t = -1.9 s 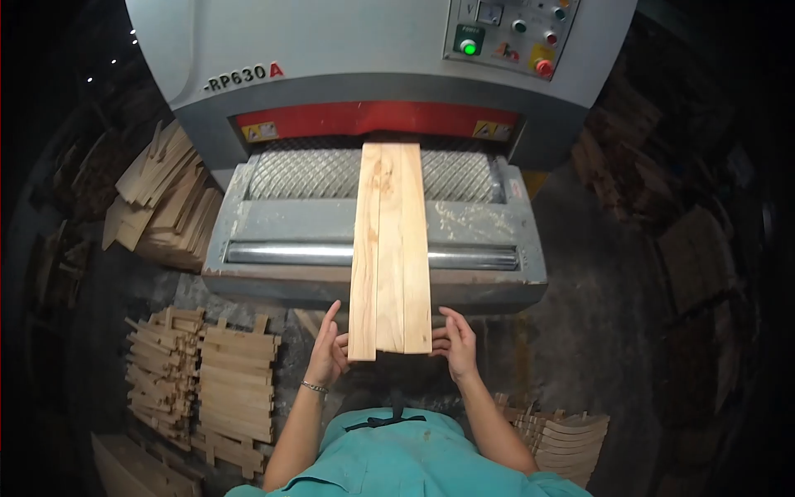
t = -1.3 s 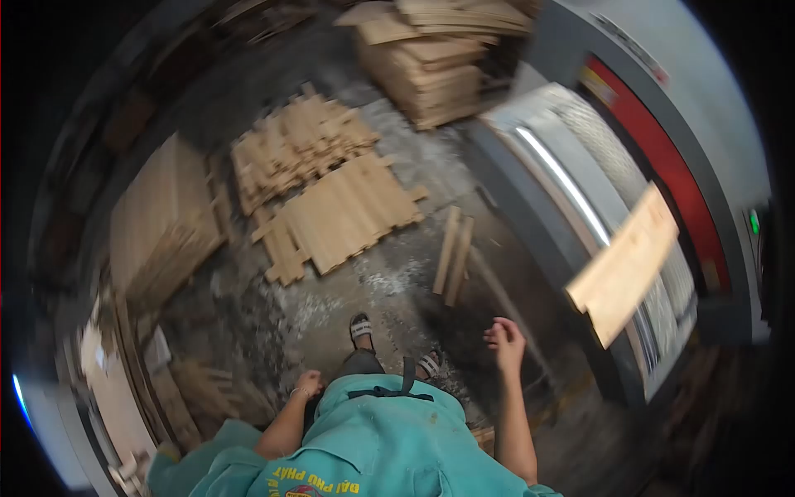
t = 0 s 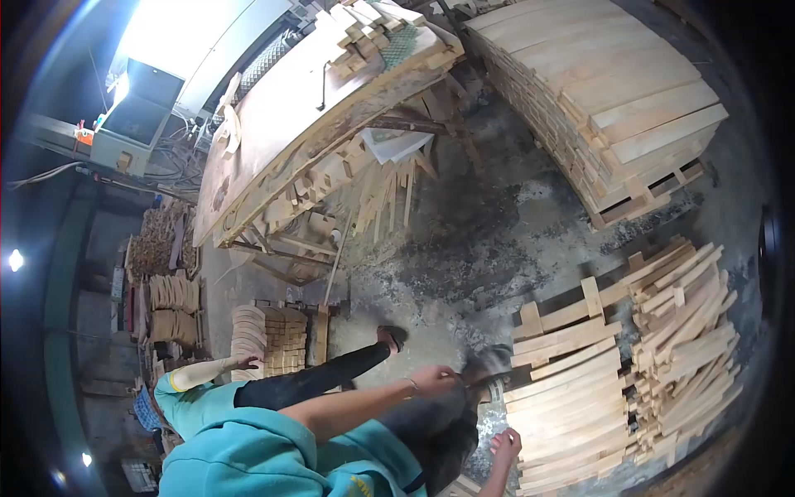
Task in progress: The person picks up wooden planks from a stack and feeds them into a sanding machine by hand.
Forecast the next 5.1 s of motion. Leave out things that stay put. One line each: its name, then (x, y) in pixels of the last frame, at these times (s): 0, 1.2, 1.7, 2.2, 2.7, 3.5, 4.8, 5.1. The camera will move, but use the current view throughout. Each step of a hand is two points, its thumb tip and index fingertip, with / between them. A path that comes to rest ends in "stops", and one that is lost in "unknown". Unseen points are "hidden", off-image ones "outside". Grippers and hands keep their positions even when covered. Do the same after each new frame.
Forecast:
single knotted wooden plank: (562, 337) (571, 329) (559, 310) (504, 340) (399, 376) (385, 413) outside outside
pair of wooden planks: (571, 358) (581, 340) (568, 351) (561, 378) (514, 442) (451, 466) outside outside
left hand: (452, 382)/(454, 379) (531, 347)/(523, 338) (525, 323)/(517, 326) (480, 348)/(460, 364) (377, 380)/(371, 389) (363, 405)/(355, 407) outside outside
right hand: (505, 433)/(507, 429) (533, 360)/(533, 368) (546, 355)/(561, 369) (553, 399)/(558, 400) (511, 457)/(506, 450) (445, 480)/(455, 474) outside outside

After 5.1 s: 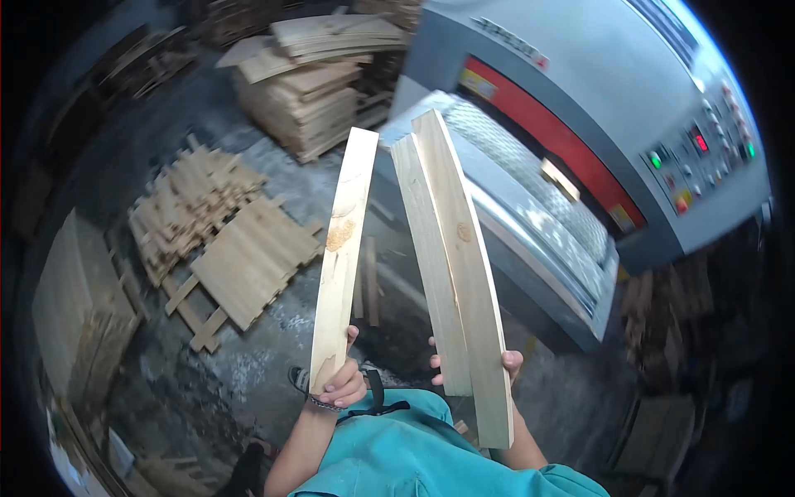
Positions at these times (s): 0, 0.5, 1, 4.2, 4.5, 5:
single knotted wooden plank: (343, 255) (493, 272) (517, 231) hidden hidden hidden
pair of wooden planks: (460, 273) (579, 295) (578, 241) hidden hidden hidden
single wooden plank: hidden hidden (214, 297) (214, 297) (214, 297) (231, 312)
pair of wooden planks: hidden hidden (225, 285) (225, 285) (225, 285) (240, 302)
left hand: (325, 341)/(356, 328) (442, 312)/(482, 322) (485, 279)/(482, 262) unknown
right hand: (512, 354)/(450, 319) (517, 348)/(549, 325) (535, 278)/(562, 270) unknown

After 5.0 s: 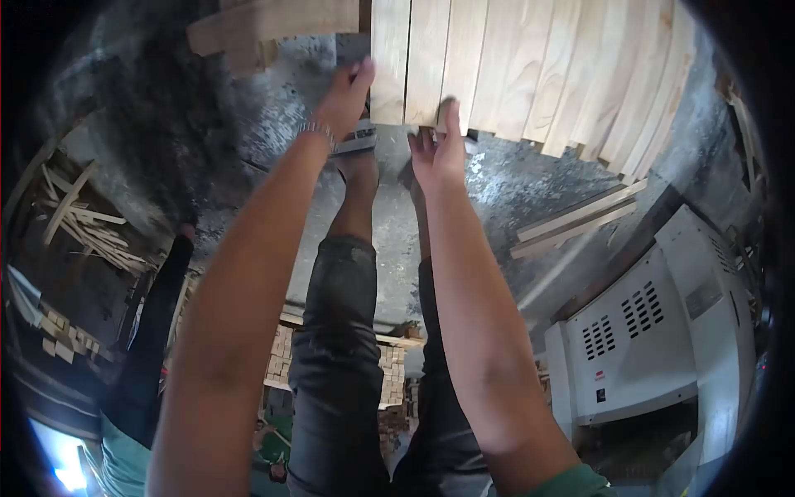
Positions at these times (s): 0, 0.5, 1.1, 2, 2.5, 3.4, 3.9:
single wooden plank: (389, 50) (343, 3) hidden outside outside outside outside
pair of wooden planks: (445, 56) outside hidden hidden outside outside hidden
left hand: (371, 65)/(357, 74) (361, 107)/(340, 83) (279, 191)/(275, 166) outside outside outside outside
right hand: (456, 107)/(442, 111) (382, 78)/(453, 69) (381, 152)/(450, 70) outside outside outside unknown

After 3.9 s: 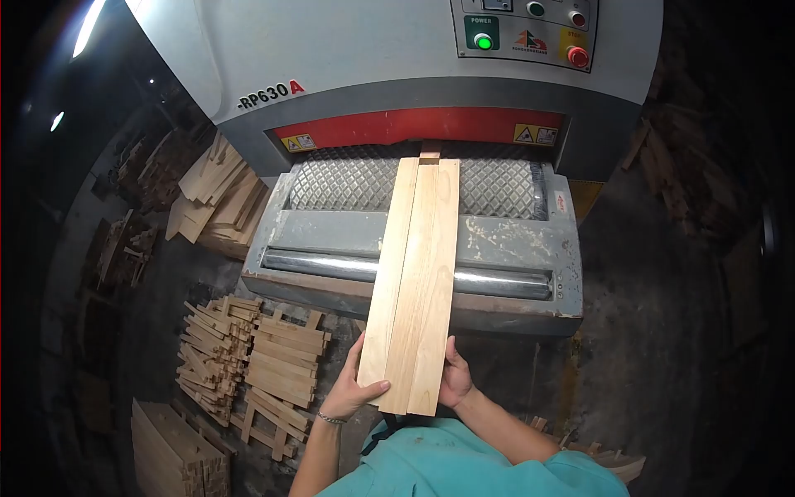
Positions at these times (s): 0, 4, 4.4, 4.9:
single wooden plank: (389, 273) hidden (410, 177) (410, 177)
left hand: (392, 385)/(369, 333) (326, 464)/(331, 463) (316, 455)/(319, 455) (290, 436)/(297, 437)

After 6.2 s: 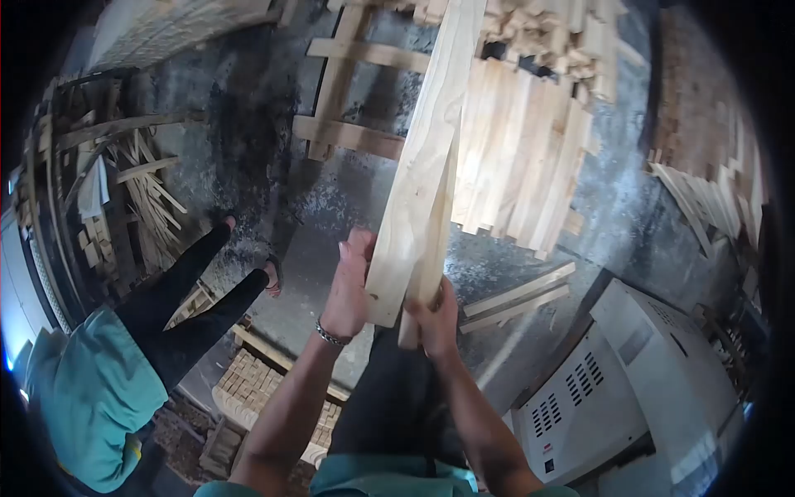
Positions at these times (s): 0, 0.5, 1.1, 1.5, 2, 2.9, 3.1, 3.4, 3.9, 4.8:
single wooden plank: (425, 155) outside outside outside outside outside outside outside outside outside
pair of wooden planks: (435, 224) outside outside outside outside outside outside outside outside outside
left hand: (340, 238)/(388, 242) outside outside outside outside outside outside outside outside (277, 403)/(274, 399)
right hand: (405, 299)/(427, 272) outside outside outside outside outside outside outside outside (470, 440)/(467, 435)

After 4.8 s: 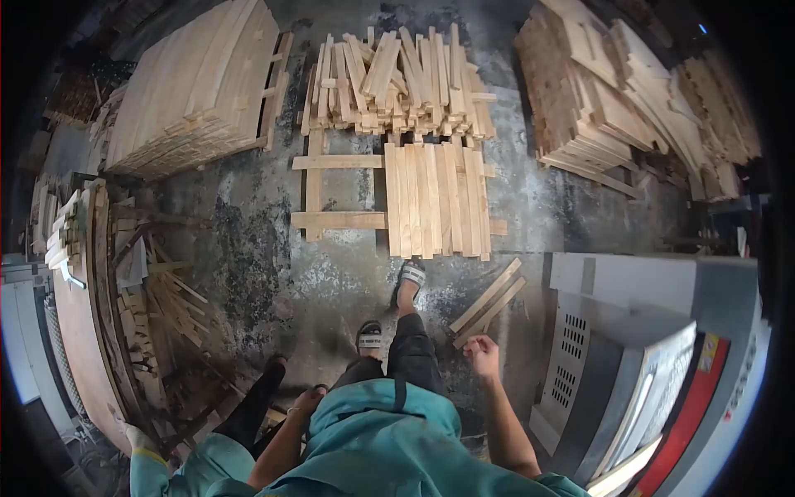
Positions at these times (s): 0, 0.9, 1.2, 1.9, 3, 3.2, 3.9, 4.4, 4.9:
single wooden plank: (393, 200) (394, 237) (386, 228) (371, 198) (571, 419) (564, 464) (576, 477) (576, 491) outside
pair of wooden planks: (410, 200) (410, 241) (403, 235) (395, 202) (575, 485) outside outside outside outside
left hand: (324, 394)/(320, 398) (391, 231)/(389, 241) (386, 230)/(383, 237) (359, 222)/(357, 224) (505, 463)/(499, 492) (517, 486)/outside (544, 489)/outside outside/(547, 496) outside
right hand: (472, 342)/(469, 342) (416, 244)/(408, 248) (405, 244)/(406, 256) (398, 238)/(418, 235) outside outside outside outside outside

